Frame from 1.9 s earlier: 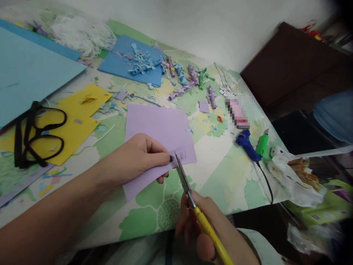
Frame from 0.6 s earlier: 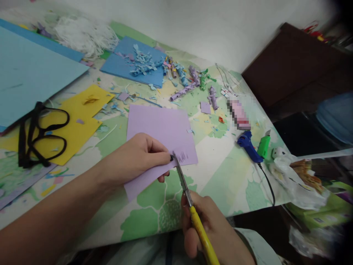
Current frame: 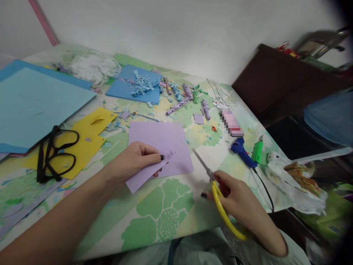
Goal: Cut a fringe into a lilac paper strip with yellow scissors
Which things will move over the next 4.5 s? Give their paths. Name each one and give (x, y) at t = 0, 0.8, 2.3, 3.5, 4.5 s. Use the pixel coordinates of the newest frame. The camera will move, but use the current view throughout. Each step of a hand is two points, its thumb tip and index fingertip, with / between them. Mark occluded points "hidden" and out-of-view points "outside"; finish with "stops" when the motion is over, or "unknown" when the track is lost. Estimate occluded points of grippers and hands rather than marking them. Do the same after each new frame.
lilac paper strip: (150, 170) (156, 180) (163, 174) (163, 174) (165, 180)
scissors with yellow and red handles: (216, 185) (218, 164) (218, 164) (218, 164) (218, 172)
left hand: (166, 159)/(161, 170) (172, 169)/(169, 177) (172, 169)/(169, 173) (174, 167)/(170, 173) (180, 166)/(177, 173)
right hand: (206, 192)/(211, 188) (172, 159)/(169, 160) (182, 164)/(180, 160) (183, 168)/(180, 156) (219, 178)/(221, 162)

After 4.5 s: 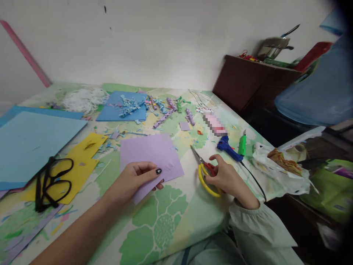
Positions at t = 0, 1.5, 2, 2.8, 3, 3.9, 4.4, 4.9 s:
scissors with yellow and red handles: (206, 171) (199, 224) (196, 221) (195, 218) stops
left hand: (164, 170)/(162, 177) (160, 178)/(151, 183) (161, 179)/(153, 185) stops
right hand: (207, 176)/(208, 161) (204, 263)/(188, 218) (197, 258)/(185, 212) (197, 252)/(183, 214) (198, 253)/(184, 218) (197, 250)/(185, 218) (189, 254)/(185, 220) (191, 256)/(185, 221)

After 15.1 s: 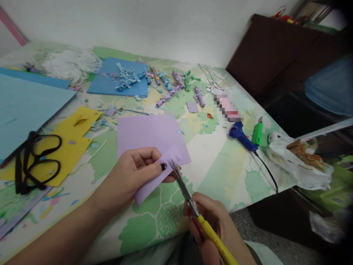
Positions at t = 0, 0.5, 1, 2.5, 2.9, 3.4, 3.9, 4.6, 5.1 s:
right hand: (189, 253)/(184, 216) (187, 258)/(186, 221) outside/(187, 219) (179, 261)/(185, 217) (198, 264)/(183, 216) (182, 263)/(183, 214) (179, 257)/(184, 216) outside/(184, 212) outside/(184, 214)

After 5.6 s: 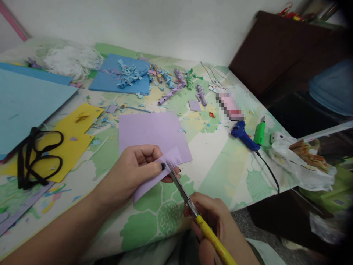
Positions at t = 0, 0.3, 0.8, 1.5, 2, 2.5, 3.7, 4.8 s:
right hand: outside/(184, 208) outside/(185, 207) outside/(185, 208) outside/(185, 214) outside/(185, 213) outside/(186, 215) (205, 262)/(183, 211) (200, 249)/(188, 214)

